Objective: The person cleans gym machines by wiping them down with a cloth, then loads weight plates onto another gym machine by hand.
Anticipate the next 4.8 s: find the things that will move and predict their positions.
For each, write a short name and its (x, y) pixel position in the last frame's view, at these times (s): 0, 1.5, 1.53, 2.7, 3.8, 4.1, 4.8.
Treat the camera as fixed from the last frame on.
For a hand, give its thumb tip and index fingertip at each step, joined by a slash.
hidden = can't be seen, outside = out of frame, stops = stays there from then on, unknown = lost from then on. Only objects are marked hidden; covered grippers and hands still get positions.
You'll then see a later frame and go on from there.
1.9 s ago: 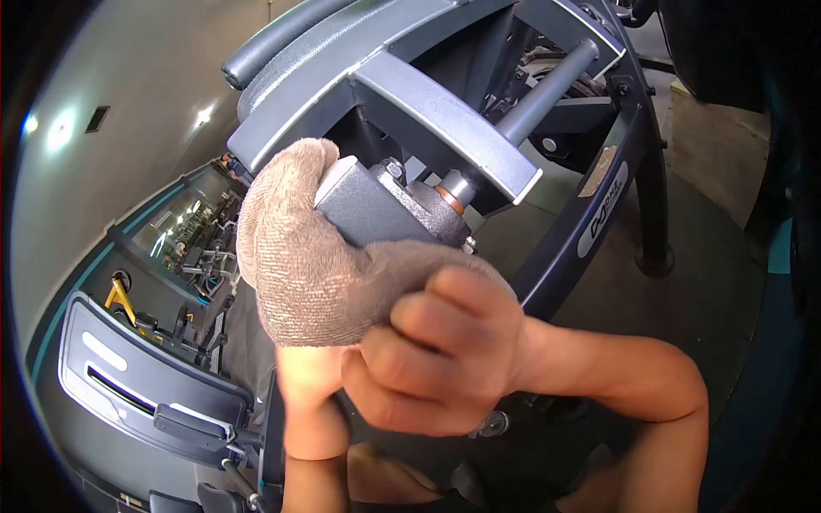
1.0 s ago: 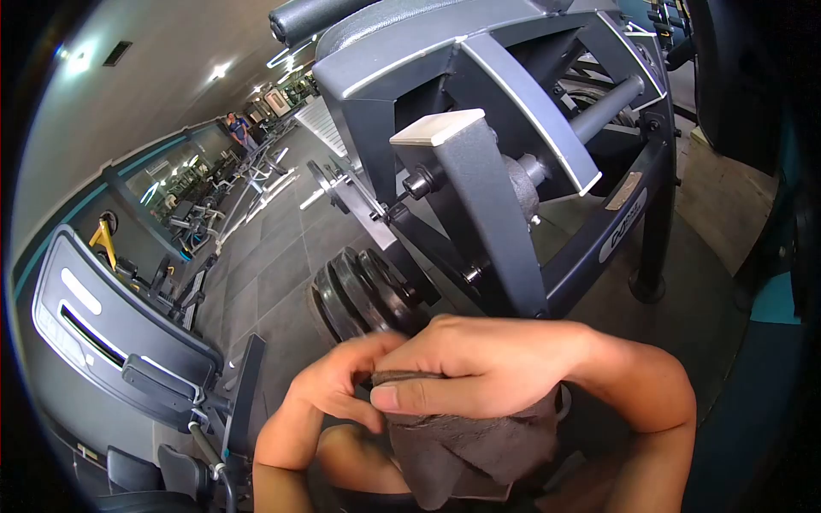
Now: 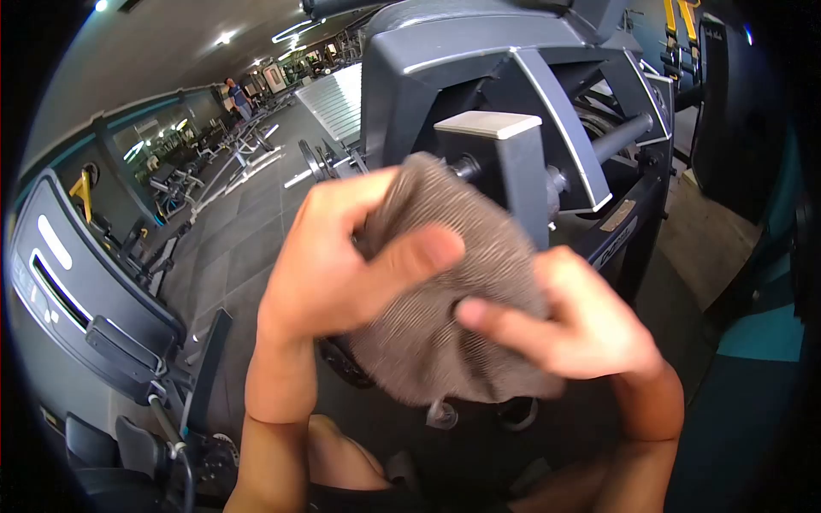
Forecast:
brown cleaning cloth: (449, 292) (486, 276) (485, 257) (547, 347) (578, 277) (633, 244) (572, 371)
left hand: (444, 237)/(430, 219) (207, 188)/(220, 184) (210, 188)/(223, 184) (276, 166)/(290, 164) (242, 168)/(253, 151) (252, 171)/(254, 146) (228, 181)/(230, 166)
right hand: (478, 316)/(485, 303) (488, 312)/(465, 268) (487, 298)/(469, 248) (539, 379)/(534, 352) (561, 320)/(600, 279) (651, 235)/(631, 225) (590, 351)/(566, 358)

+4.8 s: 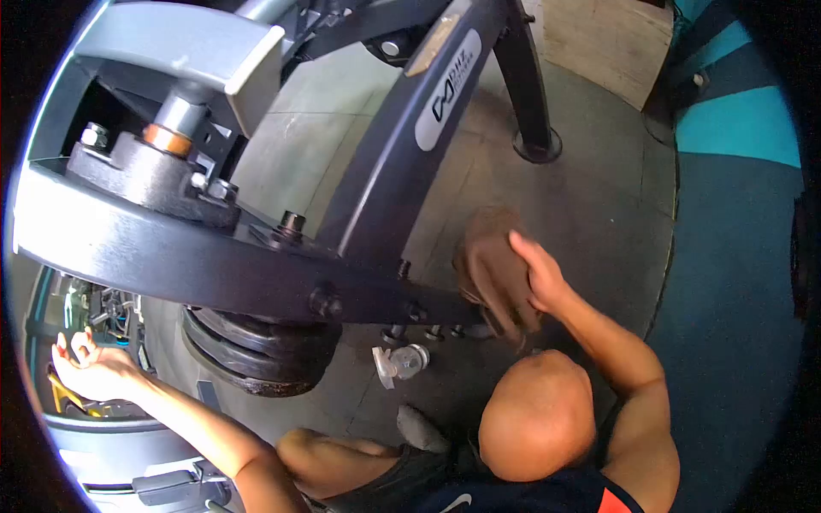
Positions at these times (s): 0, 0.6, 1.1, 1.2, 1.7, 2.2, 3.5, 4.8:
brown cleaning cloth: (495, 272) (417, 260) (323, 212) (329, 193) (293, 250) (56, 206) (414, 324) (440, 152)
left hand: (62, 355)/(58, 339) (72, 338)/(62, 325) (73, 358)/(63, 336) (74, 361)/(63, 339) (71, 373)/(57, 343) (70, 391)/(56, 359) (68, 405)/(56, 352) (69, 340)/(64, 306)
right hand: (506, 236)/(479, 257) (412, 298)/(426, 289) (342, 325)/(350, 212) (313, 310)/(347, 235) (230, 278)/(231, 223) (75, 271)/(65, 219) (405, 255)/(399, 208) (431, 261)/(416, 196)

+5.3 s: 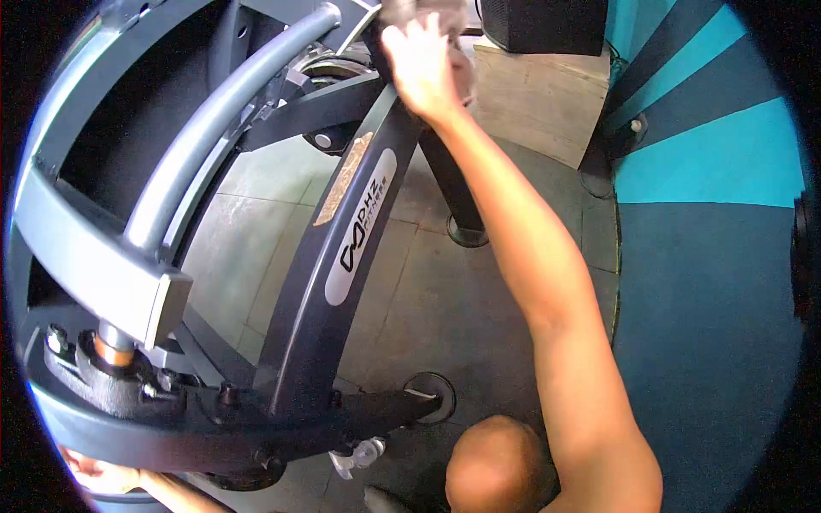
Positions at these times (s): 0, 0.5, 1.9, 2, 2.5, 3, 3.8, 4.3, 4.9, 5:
brown cleaning cloth: (436, 23) (431, 40) (493, 124) (470, 77) outside (204, 129) (353, 469) (364, 467) (250, 503) outside
clear spray bottle: (361, 455) (361, 455) (361, 455) (361, 455) (361, 455) (361, 455) (361, 455) (358, 461) (355, 468) (364, 485)
right hand: (385, 53)/(395, 44) (438, 7)/(437, 23) (542, 114)/(514, 108) (507, 74)/(481, 73) outside (169, 111)/(201, 95) outside/(386, 473) outside/(454, 470) outside/(222, 462) outside/(168, 455)

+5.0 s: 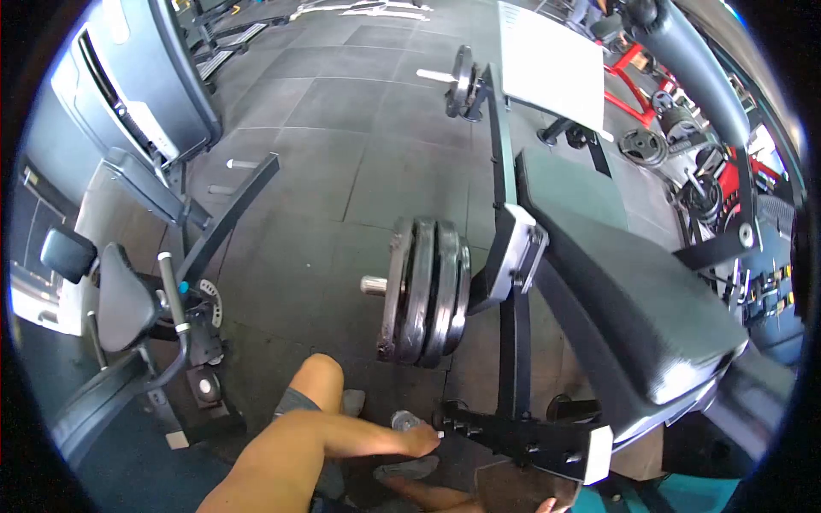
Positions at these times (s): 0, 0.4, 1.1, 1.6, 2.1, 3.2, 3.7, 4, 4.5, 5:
brown cleaning cloth: (523, 487) outside (171, 456) (117, 147) outside outside outside outside outside outside
clear spray bottle: (407, 422) (393, 467) (180, 376) (95, 144) outside outside outside outside outside (594, 1)
left hand: (427, 446)/(439, 439) (400, 491)/(413, 479) (126, 345)/(206, 394) (88, 108)/(100, 129) outside outside outside outside outside outside
right hand: (554, 499)/(571, 487) outside unknown

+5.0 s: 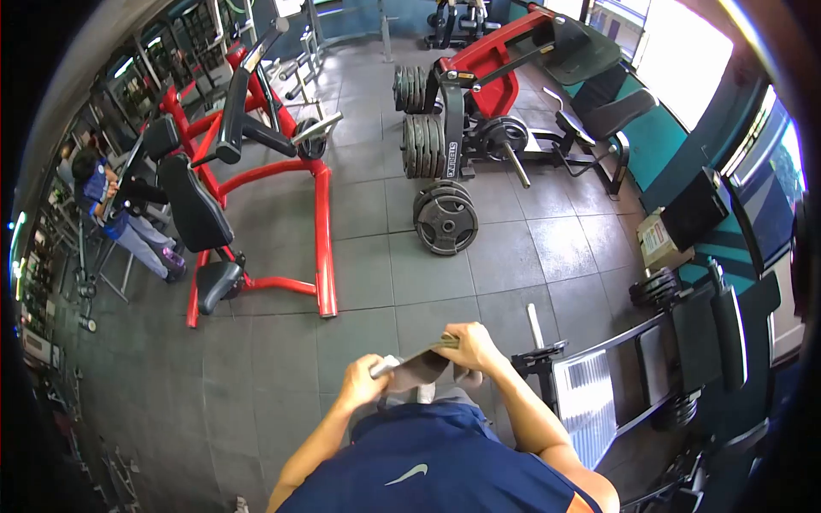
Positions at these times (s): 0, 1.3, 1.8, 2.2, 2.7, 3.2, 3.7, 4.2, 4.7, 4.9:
brown cleaning cloth: (421, 367) (368, 82) (348, 72) (338, 69) (345, 60) (357, 42) (381, 26) (410, 15) (436, 18) (442, 14)
clear spray bottle: (385, 367) (359, 87) (336, 78) (330, 78) (331, 67) (351, 41) (376, 28) (401, 26) (422, 18) (434, 11)
left hand: (391, 376)/(384, 369) (364, 84)/(363, 91) (341, 74)/(338, 80) (334, 73)/(332, 80) (334, 66)/(330, 68) (351, 41)/(351, 41) (377, 28)/(377, 29) (400, 25)/(403, 27) (429, 20)/(433, 22) (438, 15)/(443, 17)
right hand: (436, 348)/(452, 345) (369, 83)/(371, 85) (350, 68)/(350, 70) (338, 64)/(335, 67) (343, 56)/(344, 56) (360, 40)/(363, 41) (385, 22)/(386, 22) (411, 16)/(415, 15) (424, 14)/(426, 13) (432, 12)/(437, 13)

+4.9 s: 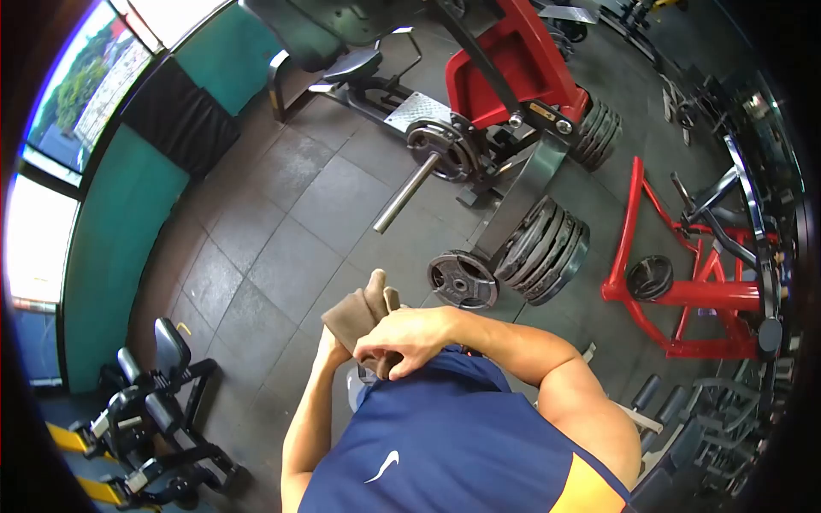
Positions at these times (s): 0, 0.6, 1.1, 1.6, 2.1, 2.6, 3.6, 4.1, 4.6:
brown cleaning cloth: (363, 321) (305, 221) (231, 126) outside outside outside outside outside hidden
clear spray bottle: (359, 387) hidden hidden outside hidden hidden hidden hidden hidden
left hand: (389, 327)/(380, 295) (309, 232)/(314, 203) (224, 118)/(229, 104) (222, 85)/(225, 86) (234, 168)/(236, 175) (232, 175)/(234, 180) (206, 172)/(210, 176) (180, 154)/(184, 159) (168, 149)/(170, 151)
right hand: (391, 370)/(366, 359) (309, 217)/(303, 193) (224, 108)/(230, 94) unknown

